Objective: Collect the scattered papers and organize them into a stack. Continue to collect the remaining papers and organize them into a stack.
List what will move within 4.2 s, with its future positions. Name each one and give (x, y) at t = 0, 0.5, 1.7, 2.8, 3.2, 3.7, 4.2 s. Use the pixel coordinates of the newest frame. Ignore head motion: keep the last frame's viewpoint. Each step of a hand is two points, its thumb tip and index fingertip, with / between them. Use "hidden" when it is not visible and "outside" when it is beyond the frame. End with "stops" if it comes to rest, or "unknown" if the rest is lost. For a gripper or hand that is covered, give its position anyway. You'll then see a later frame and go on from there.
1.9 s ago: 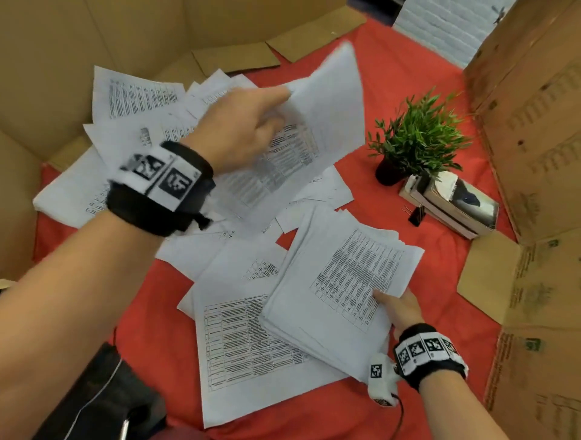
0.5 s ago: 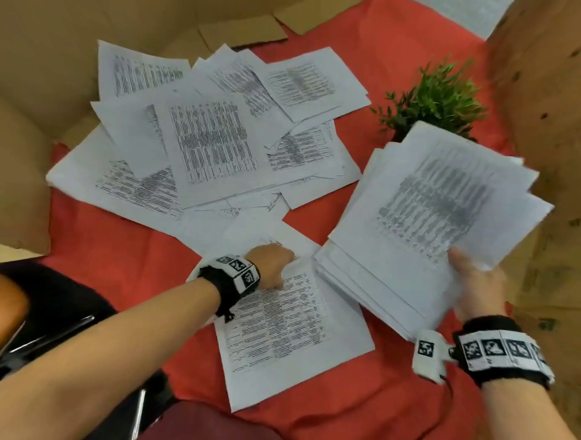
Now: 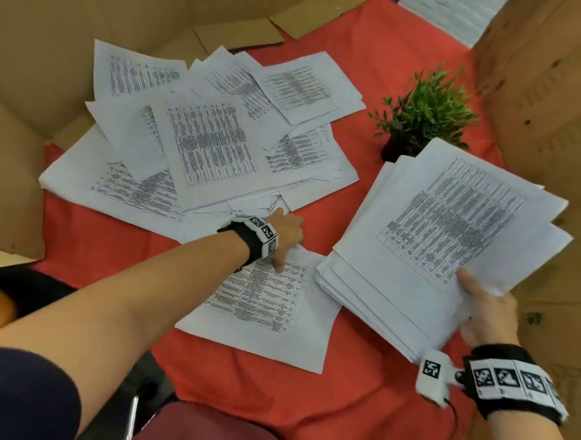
stack of printed papers: (438, 243) (378, 242) (395, 187) (373, 201) (373, 213) (388, 204) (422, 257)
printed table sheets: (263, 304) (288, 245) hidden hidden hidden hidden hidden
left hand: (281, 273)/(293, 241) (297, 217)/(289, 215) (354, 164)/(351, 149) (335, 194)/(317, 168) (331, 201)/(315, 182) (355, 189)/(357, 166) (315, 199)/(312, 192)
right hand: (461, 266)/(464, 269) (402, 263)/(401, 250) (405, 216)/(437, 192) (396, 230)/(414, 213) (397, 241)/(416, 221) (408, 209)/(413, 177) (450, 281)/(451, 273)

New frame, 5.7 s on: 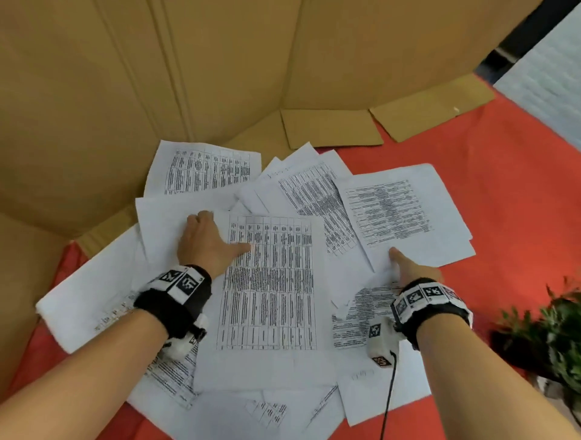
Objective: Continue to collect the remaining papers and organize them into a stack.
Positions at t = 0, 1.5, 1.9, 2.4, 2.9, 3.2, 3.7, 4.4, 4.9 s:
bundle of printed papers: (322, 263) (384, 400) outside (340, 408) (320, 400) (299, 371) (324, 369) (289, 343) (319, 392)
left hand: (251, 244)/(210, 217) (335, 296)/(328, 282) (317, 320)/(313, 315) (267, 297)/(223, 288) (264, 360)/(268, 319) (235, 349)/(240, 315) (263, 321)/(265, 306) (237, 304)/(225, 256) (270, 335)/(276, 317)
right hand: (391, 241)/(403, 278) outside (534, 413)/(519, 413) (392, 403)/(418, 417) (392, 390)/(414, 409) (400, 339)/(446, 334) (478, 351)/(461, 333) (383, 332)/(426, 324) (456, 323)/(448, 323)

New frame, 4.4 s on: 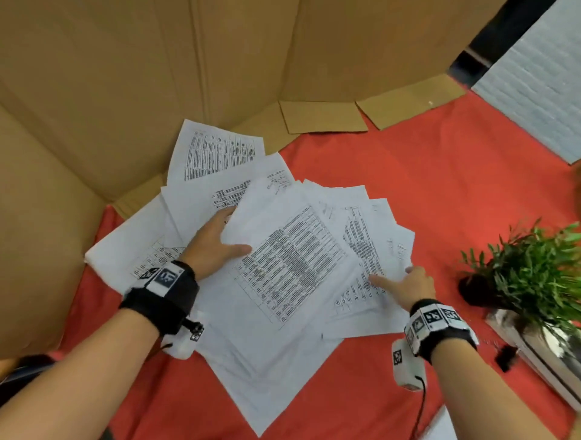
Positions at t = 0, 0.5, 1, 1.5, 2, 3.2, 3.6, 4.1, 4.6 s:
bundle of printed papers: (295, 272) (320, 284) (328, 292) (315, 283) (289, 264) (287, 288) (314, 330) (273, 279) (275, 277)
left hand: (252, 248)/(240, 213) (282, 258)/(285, 249) (312, 260)/(312, 254) (278, 253)/(274, 231) (241, 253)/(237, 242) (245, 274)/(250, 262) (293, 292)/(284, 277) (229, 269)/(228, 251) (227, 282)/(228, 261)
right hand: (370, 278)/(406, 274) (424, 255)/(418, 257) (414, 269)/(429, 277) (405, 284)/(407, 296) (365, 280)/(377, 300) (558, 228)/(543, 224) (362, 284)/(358, 271) (373, 262)/(407, 278) (362, 276)/(399, 276)

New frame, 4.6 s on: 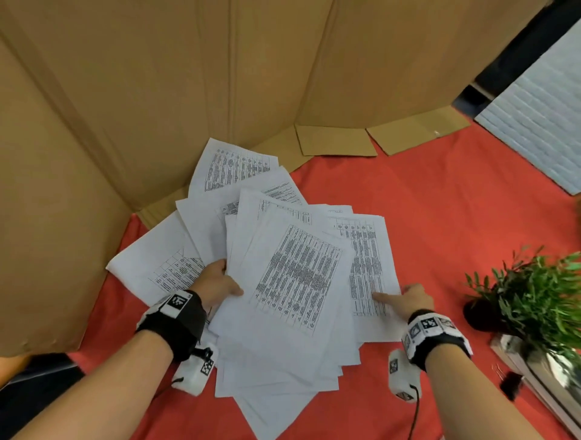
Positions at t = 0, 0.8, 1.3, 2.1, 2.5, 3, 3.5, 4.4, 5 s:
bundle of printed papers: (286, 290) (287, 296) (326, 310) (317, 305) (349, 315) (377, 294) (473, 324) (433, 397) (433, 390)
left hand: (240, 293)/(241, 273) (248, 286)/(248, 264) (276, 297)/(266, 278) (279, 295)/(274, 279) (303, 272)/(290, 265) (336, 305)/(328, 273) (399, 298)/(374, 245) (333, 309)/(318, 286) (358, 332)/(341, 289)
right hand: (369, 295)/(405, 297) (484, 273)/(491, 261) (390, 344)/(391, 342) (448, 304)/(451, 321) (397, 335)/(412, 333) (411, 317)/(412, 299) (469, 352)/(484, 348) (484, 434)/(476, 414) (465, 424)/(491, 407)

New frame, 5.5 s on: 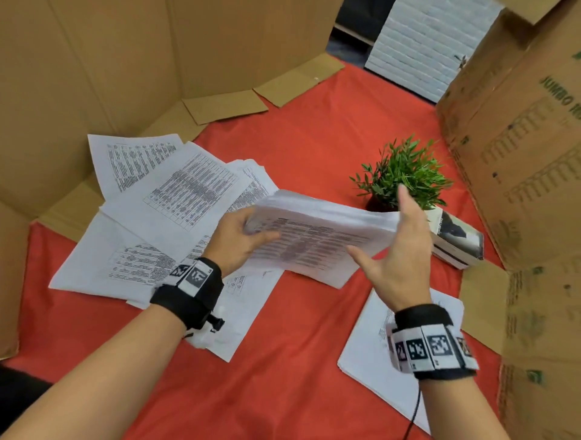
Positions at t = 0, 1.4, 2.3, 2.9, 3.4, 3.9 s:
bundle of printed papers: (322, 238) (427, 344) (372, 290) stops
sheaf of printed papers: (168, 231) (168, 231) (207, 235) (257, 222) (322, 120) (325, 102)
curled printed sheet: (133, 161) (133, 161) (140, 166) (196, 202) (221, 209) (244, 214)
left hand: (280, 232)/(278, 216) (359, 305)/(343, 274) (155, 213)/(127, 203) (198, 229)/(182, 216) (212, 242)/(193, 208) (209, 219)/(181, 204)
right hand: (350, 247)/(401, 190) (424, 337)/(450, 334) (263, 216)/(285, 218) (283, 210)/(286, 214) (346, 147)/(347, 147) (358, 124)/(366, 145)

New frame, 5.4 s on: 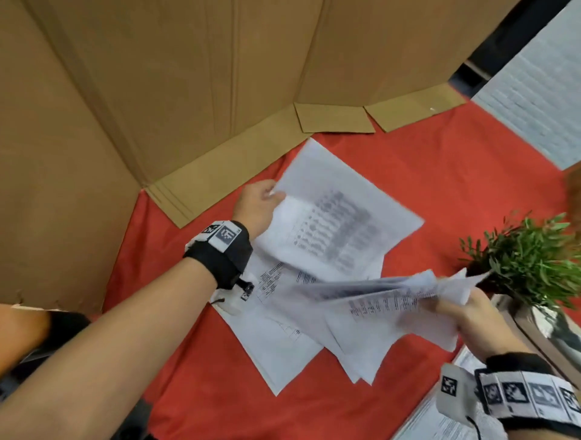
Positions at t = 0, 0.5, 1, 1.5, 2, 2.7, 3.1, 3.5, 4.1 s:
sheaf of printed papers: (372, 308) (372, 285) (361, 299) (338, 312) (372, 285) (446, 309) (435, 289) (461, 297) (421, 290)
left hand: (282, 194)/(288, 195) (327, 308)/(331, 297) (303, 277)/(297, 263) (281, 265)/(266, 245) (331, 261)/(331, 241) (399, 255)/(390, 247) (355, 266)/(348, 240) (379, 250)/(379, 226) (358, 256)/(363, 239)
right hand: (423, 305)/(411, 289) (389, 302)/(386, 303) (395, 314)/(413, 327) (371, 306)/(384, 310) (389, 302)/(391, 288) (433, 320)/(461, 307) (450, 344)/(450, 324) (478, 329)/(496, 313) (461, 322)/(536, 304)

